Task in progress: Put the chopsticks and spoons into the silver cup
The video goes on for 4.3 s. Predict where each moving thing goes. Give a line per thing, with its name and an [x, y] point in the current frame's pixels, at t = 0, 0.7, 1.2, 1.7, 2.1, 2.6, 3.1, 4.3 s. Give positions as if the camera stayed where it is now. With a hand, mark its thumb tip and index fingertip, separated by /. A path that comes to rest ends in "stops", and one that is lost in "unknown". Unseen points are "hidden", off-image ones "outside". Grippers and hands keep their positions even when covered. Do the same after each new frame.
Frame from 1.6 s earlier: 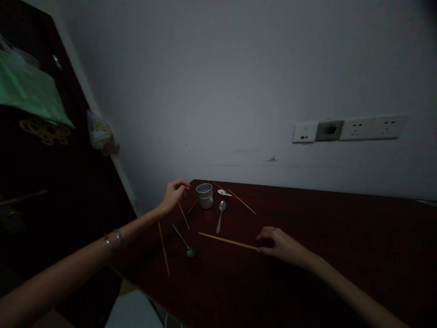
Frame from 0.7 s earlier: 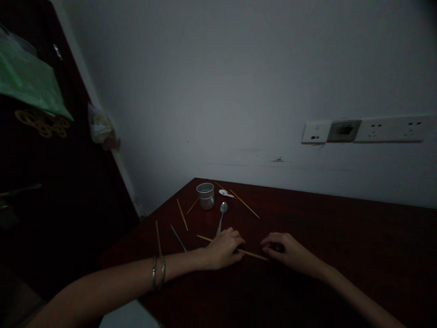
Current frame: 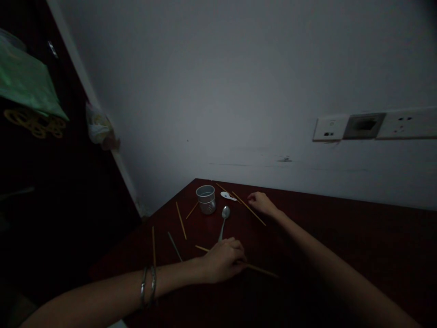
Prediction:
light wooden chopstick: [236, 261] [237, 261] [252, 219] [301, 240] [314, 251] [309, 254] [300, 255] [277, 259]
light wooden chopstick: [249, 209] [250, 203] [294, 205] [327, 253] [331, 257] [322, 259] [307, 259] [281, 261]
left hand: [245, 268]/[247, 267] [244, 266]/[247, 270] [259, 209]/[260, 209] [297, 214]/[295, 217] [308, 224]/[304, 227] [303, 226]/[300, 228] [302, 226]/[293, 222] [279, 233]/[274, 228]
right hand: [251, 202]/[248, 201] [250, 204]/[250, 202] [289, 198]/[286, 197] [315, 236]/[313, 232] [316, 239]/[317, 238] [310, 240]/[307, 239] [302, 244]/[303, 243] [327, 245]/[321, 244]

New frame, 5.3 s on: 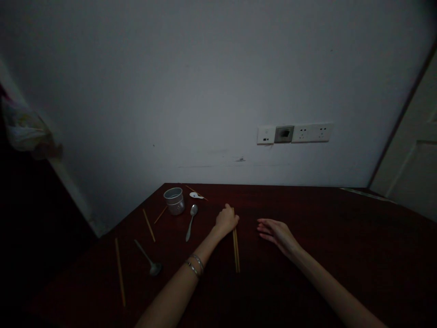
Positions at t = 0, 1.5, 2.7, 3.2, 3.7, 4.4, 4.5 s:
brown wooden chopstick: [120, 272] [120, 272] [122, 280] [125, 243] [200, 222] [238, 218] [239, 219]
brown wooden chopstick: [149, 225] [149, 225] [149, 229] [153, 220] [201, 218] [240, 215] [241, 215]
left hand: [235, 216]/[230, 211] [146, 224]/[151, 221] [122, 256]/[115, 263] [127, 222]/[124, 231] [197, 199]/[196, 207] [235, 198]/[234, 204] [237, 197]/[236, 203]
right hand: [263, 222]/[260, 221] [185, 228]/[182, 233] [147, 225]/[147, 221] [150, 214]/[151, 214] [200, 205]/[199, 207] [236, 204]/[235, 205] [237, 204]/[236, 206]

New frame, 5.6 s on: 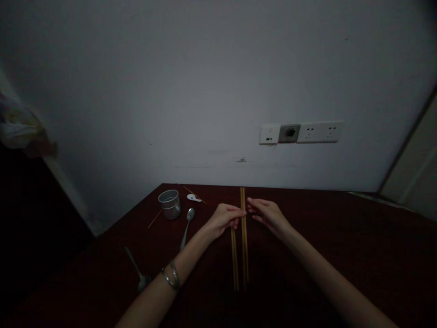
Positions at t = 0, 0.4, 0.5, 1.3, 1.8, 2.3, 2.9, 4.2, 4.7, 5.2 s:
brown wooden chopstick: [243, 238] [250, 251] [249, 251] [245, 253] [247, 255] [246, 255] stops
brown wooden chopstick: [246, 236] [253, 249] [251, 249] [247, 252] [249, 254] [248, 254] [245, 255] stops
left hand: [247, 214]/[244, 219] [256, 225]/[251, 231] [254, 223]/[250, 231] [232, 211]/[234, 220] [230, 210]/[232, 218] [228, 211]/[231, 219] [228, 212]/[231, 220] [153, 191]/[154, 191] [164, 207]/[164, 210] unknown
right hand: [247, 200]/[247, 204] [244, 206]/[247, 212] [244, 207]/[248, 213] [236, 222]/[241, 219] [238, 223]/[243, 221] [239, 222]/[243, 221] [237, 224]/[240, 224] [220, 189]/[220, 191] [197, 193]/[197, 193] [190, 193]/[191, 190]

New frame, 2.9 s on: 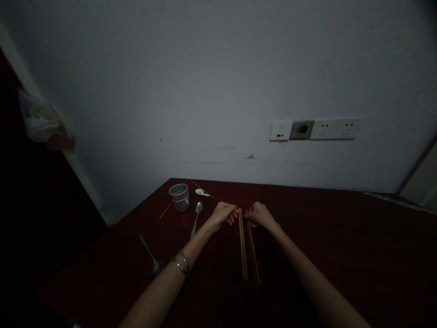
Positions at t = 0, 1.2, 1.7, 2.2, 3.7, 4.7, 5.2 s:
slim wooden chopstick: [167, 209] [167, 209] [168, 208] hidden [231, 196] [241, 203] [245, 206]
slim wooden chopstick: [203, 190] [203, 190] [203, 190] [201, 189] [240, 197] [243, 204] [247, 207]
left hand: [237, 207]/[240, 214] [164, 184]/[165, 184] [174, 200]/[173, 203] unknown
right hand: [245, 218]/[247, 218] [228, 184]/[228, 186] [205, 187]/[205, 188] [198, 188]/[199, 184] [241, 185]/[240, 186] [242, 191]/[243, 193] [245, 188]/[246, 190]

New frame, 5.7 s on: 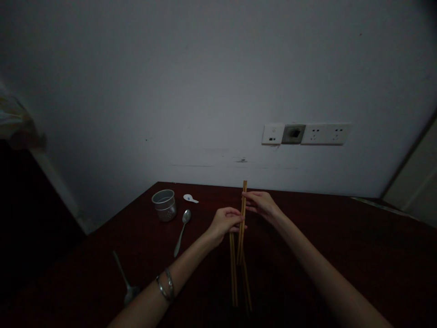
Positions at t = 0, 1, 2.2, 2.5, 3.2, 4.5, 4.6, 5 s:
slim wooden chopstick: [241, 223] [251, 265] [251, 268] stops
slim wooden chopstick: [243, 223] [254, 265] [253, 268] stops
long-handled steel spoon: [124, 278] [124, 278] [124, 278] [124, 278] [124, 278] [131, 277] [134, 268] [185, 268]
left hand: [245, 217]/[240, 216] [221, 209]/[223, 211] [220, 213]/[222, 213] [221, 212]/[223, 213] [174, 217]/[178, 215] [122, 269]/[120, 273] [127, 263]/[127, 267] [177, 261]/[177, 263]
right hand: [241, 194]/[243, 196] [242, 231]/[246, 232] [242, 233]/[246, 232] [246, 225]/[250, 228] [235, 218]/[235, 222] [220, 233]/[218, 236] [217, 233]/[215, 236] [194, 257]/[193, 256]

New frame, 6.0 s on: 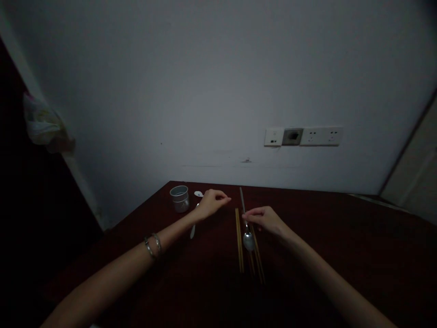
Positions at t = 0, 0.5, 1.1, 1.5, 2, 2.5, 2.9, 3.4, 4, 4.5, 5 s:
long-handled steel spoon: [245, 220] [268, 235] [264, 235] stops
steel teaspoon: [195, 225] [195, 225] [195, 225] [195, 225] [195, 225] [195, 225] [195, 225] [198, 221] [195, 221] [219, 205] [254, 197]
left hand: [230, 198]/[229, 202] [236, 201]/[237, 207] [232, 204]/[233, 211] [232, 205]/[233, 212] [232, 205]/[233, 212] [232, 205]/[234, 212] [208, 209]/[208, 210] [198, 216]/[195, 218] [198, 216]/[196, 217] [216, 197]/[216, 199] [247, 196]/[247, 200]
right hand: [243, 215]/[243, 220] [264, 232]/[268, 237] [260, 233]/[266, 238] [261, 234]/[267, 238] [258, 233]/[265, 237] [273, 217]/[275, 228] [274, 217]/[275, 227] [275, 218]/[276, 228] [275, 218]/[276, 228] [275, 218]/[276, 228] [272, 213]/[271, 220]

